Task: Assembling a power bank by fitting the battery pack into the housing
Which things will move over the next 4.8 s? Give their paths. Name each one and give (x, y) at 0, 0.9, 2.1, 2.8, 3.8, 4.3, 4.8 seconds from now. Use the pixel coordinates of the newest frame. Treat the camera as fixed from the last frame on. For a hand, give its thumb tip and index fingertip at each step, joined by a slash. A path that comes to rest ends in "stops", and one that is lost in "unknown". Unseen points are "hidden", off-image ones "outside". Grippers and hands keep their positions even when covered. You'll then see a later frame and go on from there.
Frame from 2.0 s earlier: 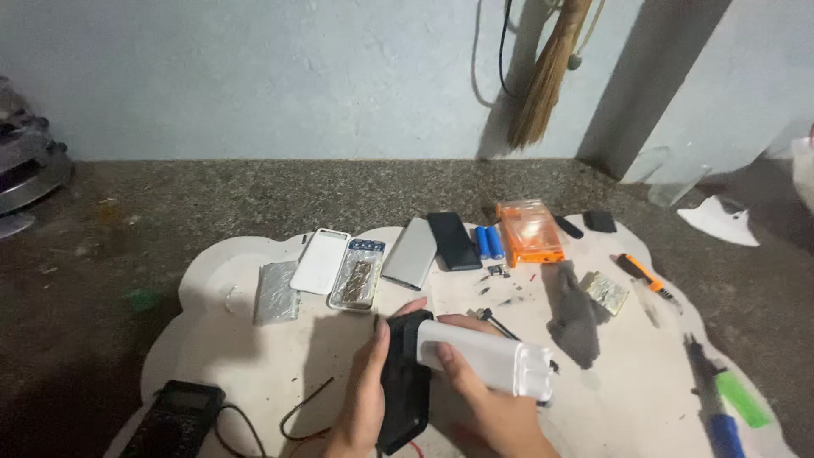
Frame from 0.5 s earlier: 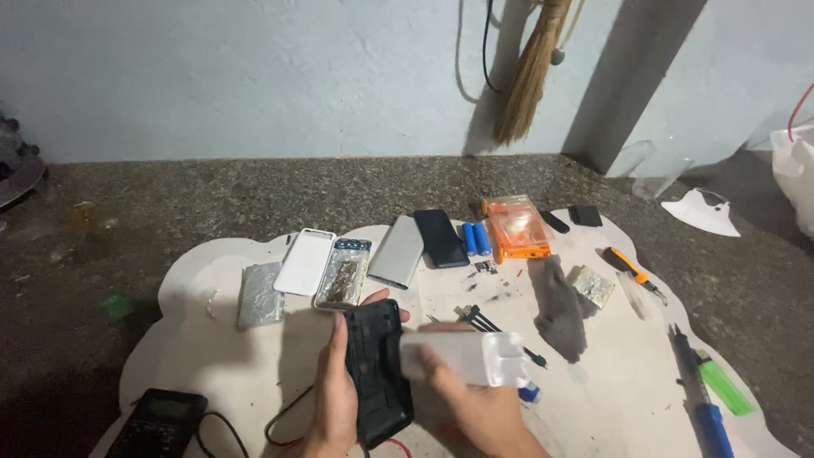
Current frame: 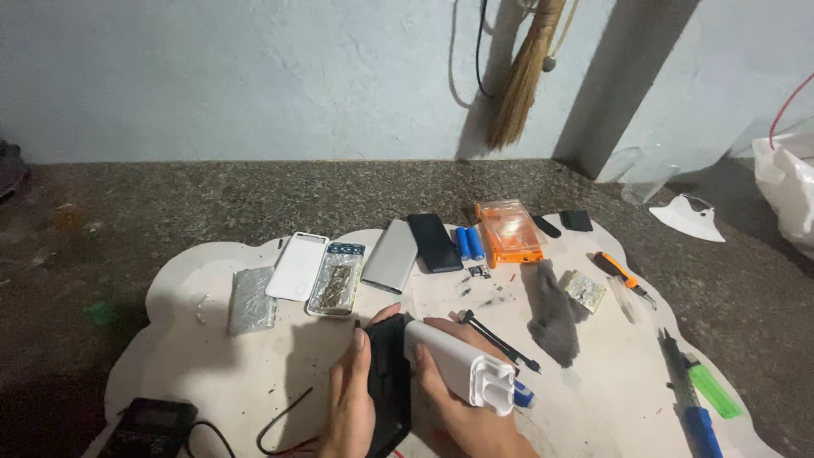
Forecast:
black power bank housing: (389, 384) (349, 367) (377, 383) (391, 394) (383, 390) (376, 383) (390, 391)
white rectangular cleaning brush: (459, 365) (460, 352) (447, 374) (458, 368) (450, 379) (437, 384) (455, 372)
left hand: (357, 331)/(398, 307) (292, 320)/(344, 290) (339, 323)/(390, 302) (366, 329)/(410, 318) (353, 324)/(403, 311) (343, 322)/(392, 308) (362, 330)/(405, 316)
right hand: (419, 350)/(420, 327) (428, 356)/(434, 343) (401, 370)/(403, 340) (412, 362)/(415, 332) (407, 372)/(409, 353) (396, 392)/(403, 362) (408, 364)/(412, 333)

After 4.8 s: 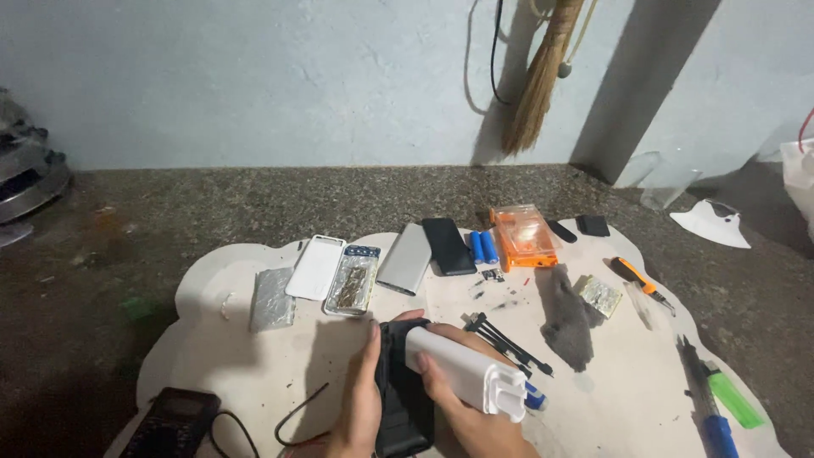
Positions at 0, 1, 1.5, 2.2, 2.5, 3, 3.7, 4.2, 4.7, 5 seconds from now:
black power bank housing: (403, 388) (390, 374) (399, 383) (378, 372) (390, 378) (402, 381) (397, 378) (402, 379) (400, 379) (404, 385)
white rectangular cleaning brush: (466, 371) (454, 373) (462, 373) (440, 387) (455, 373) (464, 368) (472, 361) (446, 389) (442, 392) (471, 371)
left hand: (378, 329)/(419, 317) (353, 317)/(399, 303) (369, 320)/(418, 310) (338, 318)/(385, 300) (350, 321)/(397, 304) (370, 322)/(412, 307) (353, 321)/(397, 304) (368, 324)/(418, 314) (364, 322)/(414, 313) (374, 328)/(415, 310)
right hand: (421, 362)/(425, 333) (413, 374)/(417, 350) (415, 364)/(420, 337) (400, 395)/(400, 372) (411, 366)/(414, 351) (420, 355)/(427, 332) (432, 356)/(436, 345) (406, 389)/(411, 371) (401, 401)/(402, 387) (423, 364)/(429, 331)

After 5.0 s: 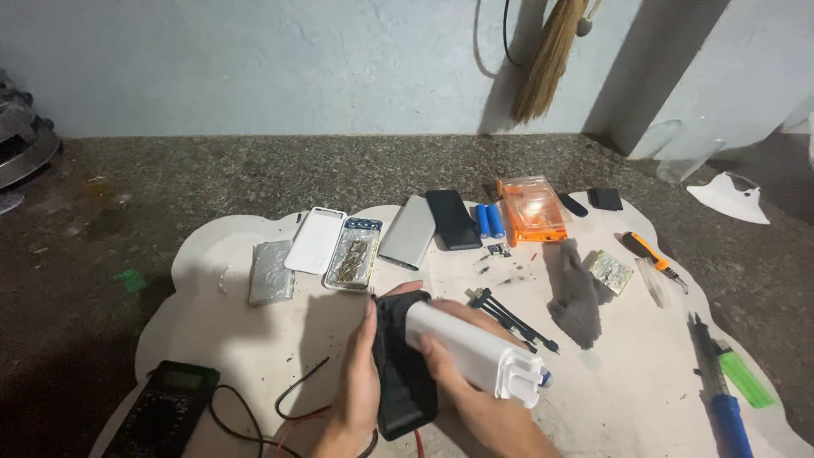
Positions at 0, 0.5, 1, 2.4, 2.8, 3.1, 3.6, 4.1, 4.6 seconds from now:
black power bank housing: (404, 364) (389, 358) (392, 362) (382, 349) (393, 360) (389, 359) (385, 356) (372, 349) (367, 344)
white rectangular cleaning brush: (474, 351) (462, 364) (454, 372) (439, 368) (463, 352) (458, 360) (465, 360) (447, 368) (427, 394)
left hand: (373, 307)/(417, 288) (345, 303)/(395, 281) (359, 309)/(408, 289) (341, 295)/(390, 277) (354, 298)/(405, 283) (348, 299)/(401, 281) (341, 300)/(391, 280) (326, 299)/(374, 274) (320, 298)/(369, 272)
right hand: (424, 344)/(431, 310) (412, 356)/(414, 328) (408, 365)/(408, 345) (398, 382)/(399, 378) (419, 344)/(421, 321) (414, 352)/(413, 330) (417, 356)/(418, 337) (400, 366)/(399, 347) (380, 411)/(379, 369)

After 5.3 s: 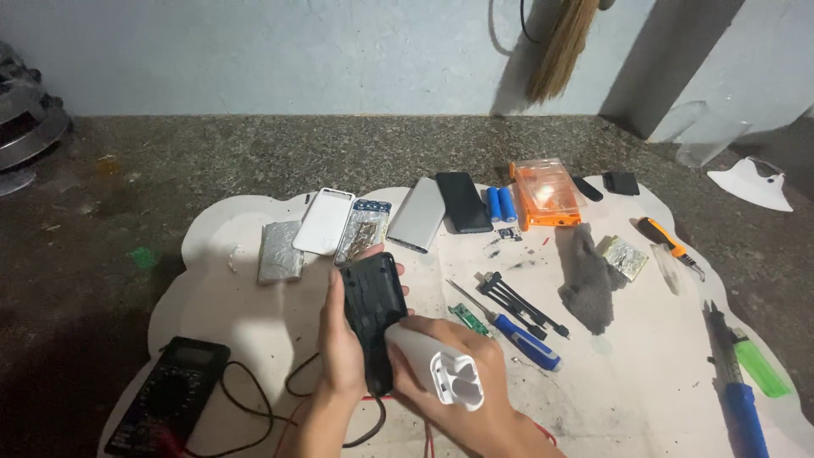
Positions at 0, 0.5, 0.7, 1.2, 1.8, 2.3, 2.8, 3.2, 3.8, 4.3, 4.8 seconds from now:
black power bank housing: (375, 321) (406, 340) (406, 341) (388, 324) (411, 342) (404, 337) (378, 320) (384, 321) (423, 350) (418, 351) (414, 347)
white rectangular cleaning brush: (435, 364) (461, 350) (457, 349) (460, 345) (492, 325) (472, 336) (448, 345) (429, 362) (490, 327) (490, 322) (467, 328)
left hand: (332, 274)/(380, 249) (380, 285)/(424, 267) (379, 285)/(424, 265) (353, 276)/(392, 250) (395, 286)/(430, 267) (386, 283)/(420, 265) (337, 269)/(379, 251) (342, 271)/(385, 253) (396, 288)/(438, 275) (406, 289)/(433, 270) (405, 287)/(423, 278)
right hand: (394, 352)/(394, 331) (423, 318)/(433, 292) (419, 317)/(432, 290) (410, 336)/(423, 314) (443, 302)/(454, 280) (422, 324)/(431, 317) (404, 352)/(407, 341) (388, 376)/(390, 381) (443, 314)/(452, 287) (449, 311)/(449, 296) (424, 335)/(421, 327)

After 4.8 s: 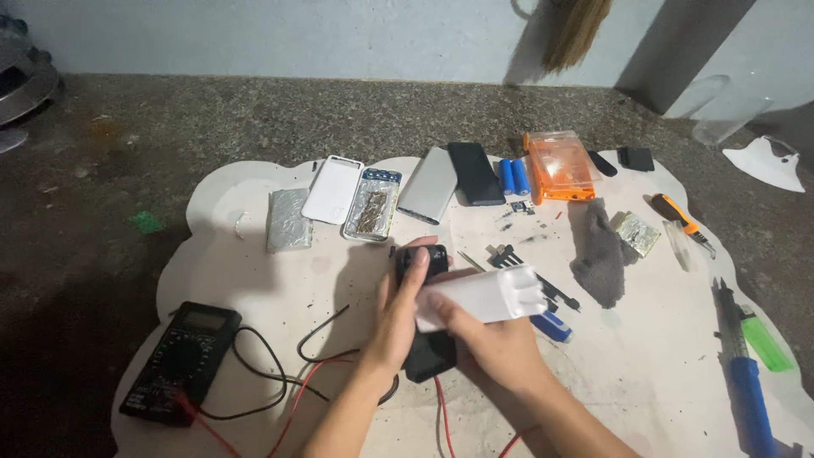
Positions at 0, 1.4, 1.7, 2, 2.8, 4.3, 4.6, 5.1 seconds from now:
black power bank housing: (427, 316) (450, 267) (453, 269) (442, 265) (451, 265) (458, 275) (447, 268) (460, 275)
white rectangular cleaning brush: (482, 298) (504, 236) (497, 234) (493, 245) (516, 239) (524, 241) (501, 253) (516, 250)
left hand: (422, 255)/(437, 247) (438, 207)/(462, 210) (439, 209)/(461, 211) (422, 209)/(445, 211) (436, 213)/(455, 208) (450, 218)/(466, 214) (430, 210)/(455, 210) (447, 216)/(471, 217)
right hand: (439, 303)/(435, 296) (471, 245)/(462, 236) (452, 226)/(446, 210) (456, 254)/(450, 244) (474, 229)/(478, 226) (483, 227)/(486, 220) (460, 252)/(459, 238) (474, 240)/(474, 226)

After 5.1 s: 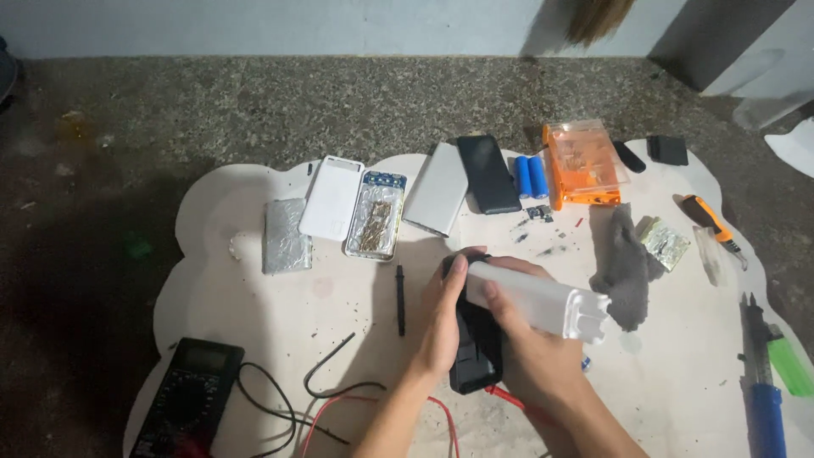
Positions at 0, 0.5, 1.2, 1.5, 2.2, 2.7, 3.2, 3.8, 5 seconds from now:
black power bank housing: (474, 324) (457, 311) (462, 312) (471, 319) (469, 320) (464, 318) (466, 317) (466, 316) (459, 315)
white rectangular cleaning brush: (537, 302) (533, 297) (569, 283) (535, 298) (536, 293) (536, 290) (534, 291) (536, 288) (528, 295)
left hand: (459, 260)/(486, 253) (434, 253)/(456, 240) (444, 245)/(454, 223) (438, 257)/(481, 248) (473, 262)/(473, 242) (468, 265)/(467, 244) (468, 262)/(470, 243) (466, 259)/(469, 242) (452, 259)/(461, 242)
right hand: (490, 290)/(490, 266) (487, 289)/(483, 277) (510, 271)/(521, 252) (486, 283)/(493, 261) (455, 292)/(478, 272) (468, 299)/(487, 277) (465, 289)/(494, 266) (466, 282)/(481, 260) (465, 293)/(485, 274)

